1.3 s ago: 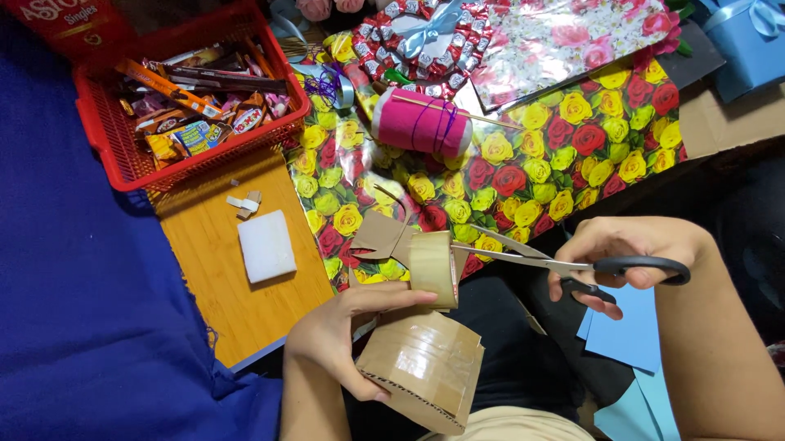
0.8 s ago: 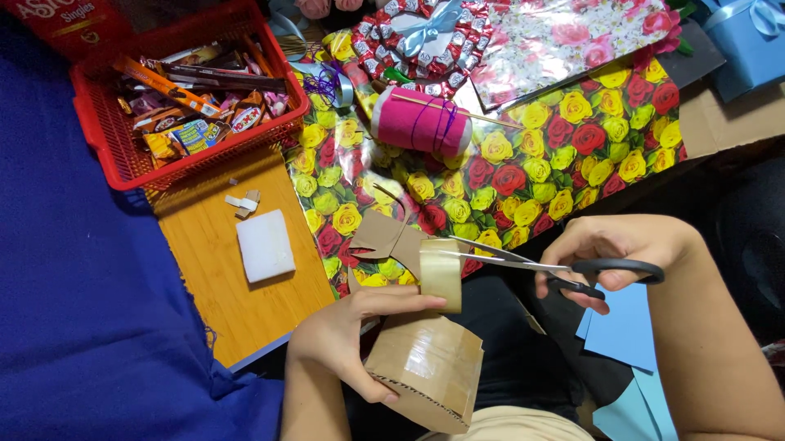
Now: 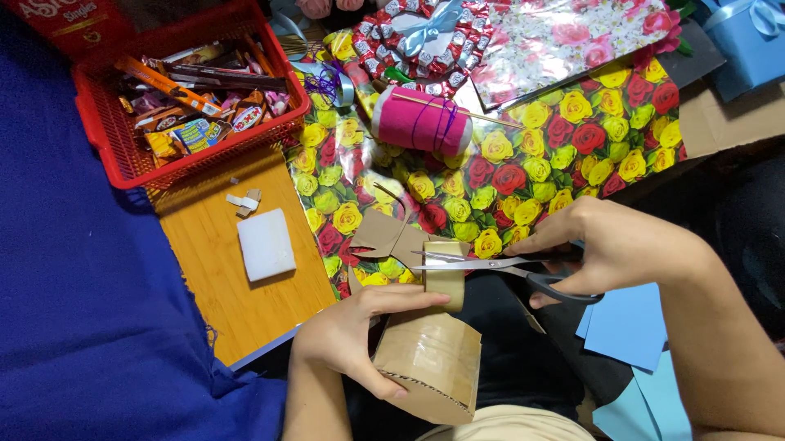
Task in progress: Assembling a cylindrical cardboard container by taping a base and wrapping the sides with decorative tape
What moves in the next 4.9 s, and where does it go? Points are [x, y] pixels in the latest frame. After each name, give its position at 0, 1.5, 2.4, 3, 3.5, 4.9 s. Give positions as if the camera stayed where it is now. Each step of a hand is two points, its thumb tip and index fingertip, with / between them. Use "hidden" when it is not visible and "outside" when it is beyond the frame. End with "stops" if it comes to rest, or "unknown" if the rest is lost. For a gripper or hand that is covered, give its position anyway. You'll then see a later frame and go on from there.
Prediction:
cylindrical cardboard container: [427, 365] [382, 359] [385, 339] [390, 325] [385, 269] [395, 265]
roll of clear packing tape: [444, 274] [388, 266] [386, 252] [381, 239] [337, 207] [342, 196]
black-handled scissors: [505, 265] [484, 203] [456, 195] stops
left hand: [403, 394]/[447, 303] [353, 391]/[390, 292] [363, 369]/[388, 273] [369, 358]/[383, 258] [367, 298]/[346, 214] [387, 304]/[345, 208]
right hand: [535, 310]/[503, 259] [507, 227]/[499, 187] [420, 198]/[421, 190] [421, 196]/[427, 189] [453, 201]/[449, 186] [437, 258]/[424, 247]

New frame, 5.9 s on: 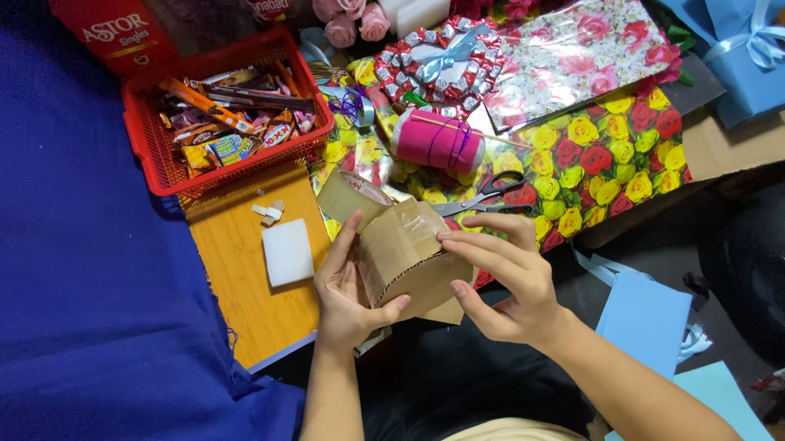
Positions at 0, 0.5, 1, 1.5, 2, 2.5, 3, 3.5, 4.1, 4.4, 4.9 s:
cylindrical cardboard container: [413, 258] [416, 264] [418, 269] [424, 263] [419, 262] [429, 271] [426, 274] [461, 288] [449, 294] [444, 305] [451, 299]
roll of clear packing tape: [352, 198] [364, 201] [376, 207] [360, 203] [354, 202] [371, 204] [379, 204] [356, 210] [360, 215] [357, 216] [364, 217]
left hand: [413, 300]/[359, 213] [409, 300]/[365, 213] [391, 296]/[366, 214] [423, 313]/[361, 217] [418, 310]/[359, 219] [429, 321]/[376, 219] [397, 325]/[365, 218] [405, 288]/[362, 211] [419, 280]/[362, 215] [425, 307]/[356, 218] [438, 314]/[366, 219]
right hand: [454, 276]/[442, 244] [457, 288]/[442, 243] [487, 260]/[452, 201] [445, 267]/[453, 184] [433, 282]/[449, 190] [444, 286]/[439, 264] [522, 241]/[450, 201] [485, 269]/[479, 274] [452, 294]/[447, 282] [457, 293]/[459, 306] [472, 298]/[473, 298]

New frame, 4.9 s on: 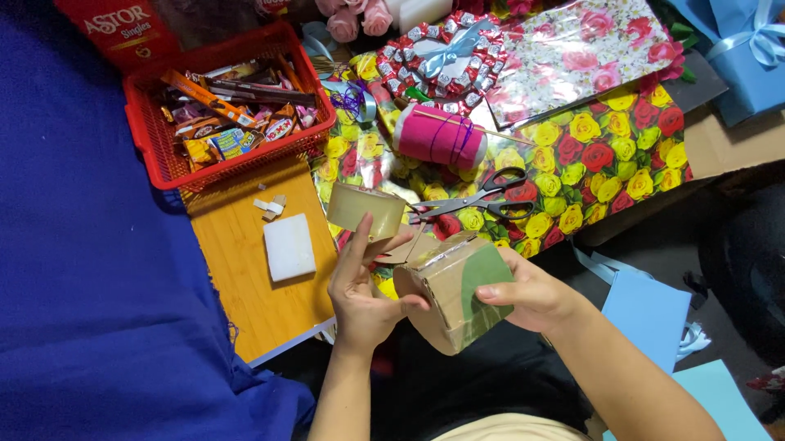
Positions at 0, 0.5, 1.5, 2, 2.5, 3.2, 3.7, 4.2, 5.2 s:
cylindrical cardboard container: [451, 294] [439, 225] [412, 223] [419, 233] [417, 251] [435, 285] [430, 275] [396, 204] [398, 205]
roll of clear packing tape: [365, 212] [306, 214] [329, 214] [331, 215] [322, 221] [355, 220] [341, 220] [317, 227] [572, 146]
left hand: [438, 308]/[367, 214] [356, 242]/[310, 211] [383, 241]/[347, 210] [385, 235]/[352, 210] [374, 239]/[336, 221] [388, 254]/[359, 230] [374, 249]/[360, 231] [351, 253]/[341, 244] [409, 242]/[380, 219]
right hand: [473, 293]/[474, 292] [429, 269]/[442, 270] [432, 259]/[448, 236] [406, 207]/[380, 180] [414, 216]/[410, 205] [441, 242]/[410, 226] [437, 230]/[411, 215] [426, 184]/[426, 153] [552, 173]/[568, 149]

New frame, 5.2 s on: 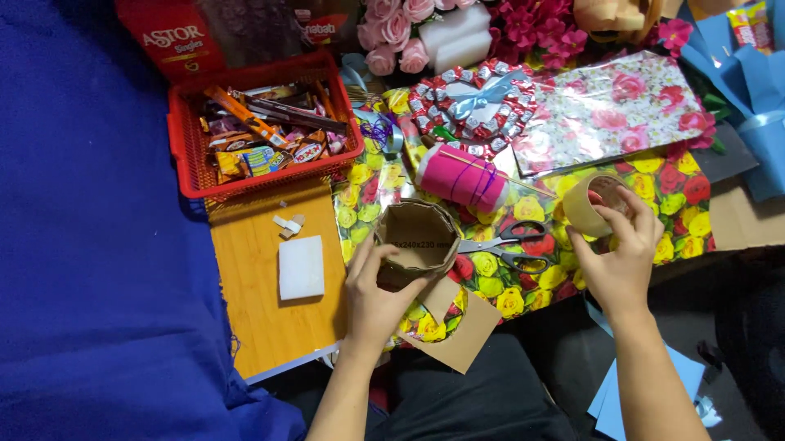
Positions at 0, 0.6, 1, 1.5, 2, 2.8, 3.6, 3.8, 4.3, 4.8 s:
cylindrical cardboard container: [417, 241] [439, 261] [461, 279] [458, 296] [452, 293] [469, 317] [464, 313] [446, 283] [418, 257] [400, 252]
roll of clear packing tape: [597, 206] [585, 196] [585, 196] [585, 196] [585, 196] [585, 196] [585, 196] [585, 196] [584, 196] [578, 264]
left hand: [423, 279]/[397, 254] [433, 299]/[415, 288] [447, 317]/[431, 309] [456, 322]/[414, 243] [452, 331]/[417, 250] [482, 363]/[455, 301] [414, 310]/[434, 250] [418, 305]/[410, 248] [411, 275]/[375, 239] [408, 288]/[389, 262]
right hand: [574, 230]/[593, 209] [566, 248]/[560, 233] [481, 267]/[467, 231] [478, 313]/[482, 250] [504, 340]/[475, 242] [481, 321]/[477, 256] [521, 333]/[493, 238] [496, 320]/[491, 232] [605, 199]/[619, 202] [556, 275]/[596, 231]

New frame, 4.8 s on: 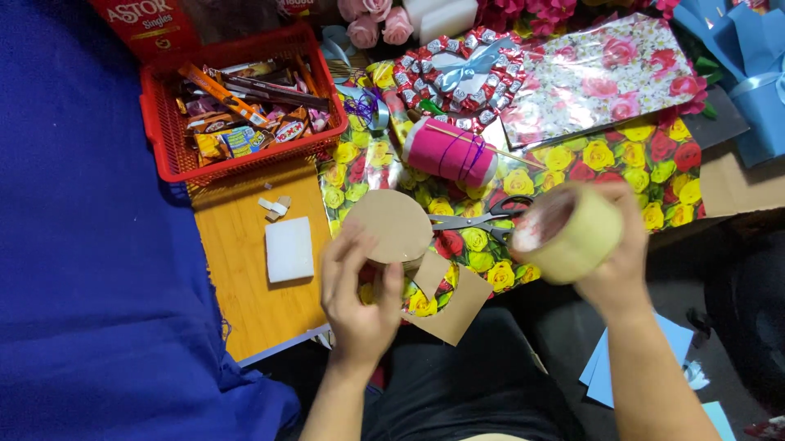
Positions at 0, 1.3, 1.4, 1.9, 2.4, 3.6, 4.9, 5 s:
roll of clear packing tape: [567, 233] [472, 304] [477, 304] [499, 295] [499, 305] [448, 268] stops
left hand: [393, 265]/[373, 239] [446, 311]/[442, 305] [439, 310]/[437, 307] [426, 320]/[413, 311] [459, 303]/[454, 320] [358, 180]/[347, 190] [358, 196]/[342, 206] [352, 202]/[342, 203]
right hand: [545, 246]/[584, 199] [481, 276]/[469, 268] [485, 276]/[458, 260] [502, 269]/[474, 262] [525, 317]/[506, 277] [445, 296]/[437, 234] [434, 288]/[430, 240] [435, 290]/[431, 241]

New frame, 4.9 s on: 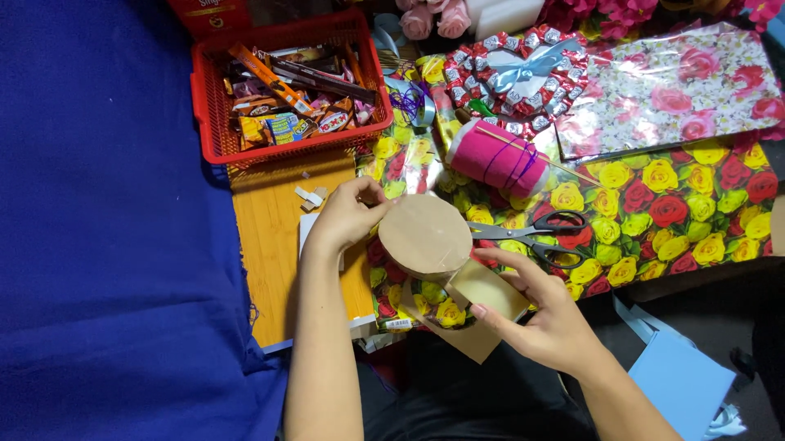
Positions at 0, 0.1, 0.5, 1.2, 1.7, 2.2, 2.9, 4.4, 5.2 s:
cylindrical cardboard container: [424, 238] [424, 238] [426, 237] [426, 245] [463, 318] [467, 385] [475, 406] [485, 399] [451, 344]
roll of clear packing tape: [489, 294] [490, 294] [490, 292] [508, 303] [589, 369] [600, 373] [578, 406] [543, 300] [459, 239]
left hand: [399, 198]/[382, 207] [392, 204]/[382, 204] [443, 282]/[406, 206] [448, 294]/[394, 205] [399, 305]/[457, 257] [419, 362]/[454, 311] outside/[521, 347] [487, 410]/[487, 269] [457, 353]/[453, 270]
right hand: [474, 307]/[474, 256] [475, 309]/[475, 256] [479, 304]/[475, 259] [498, 326]/[506, 269] [569, 415]/[553, 343] [592, 435]/[573, 368] [564, 402]/[529, 366] [541, 285]/[511, 247] [573, 248]/[560, 230]

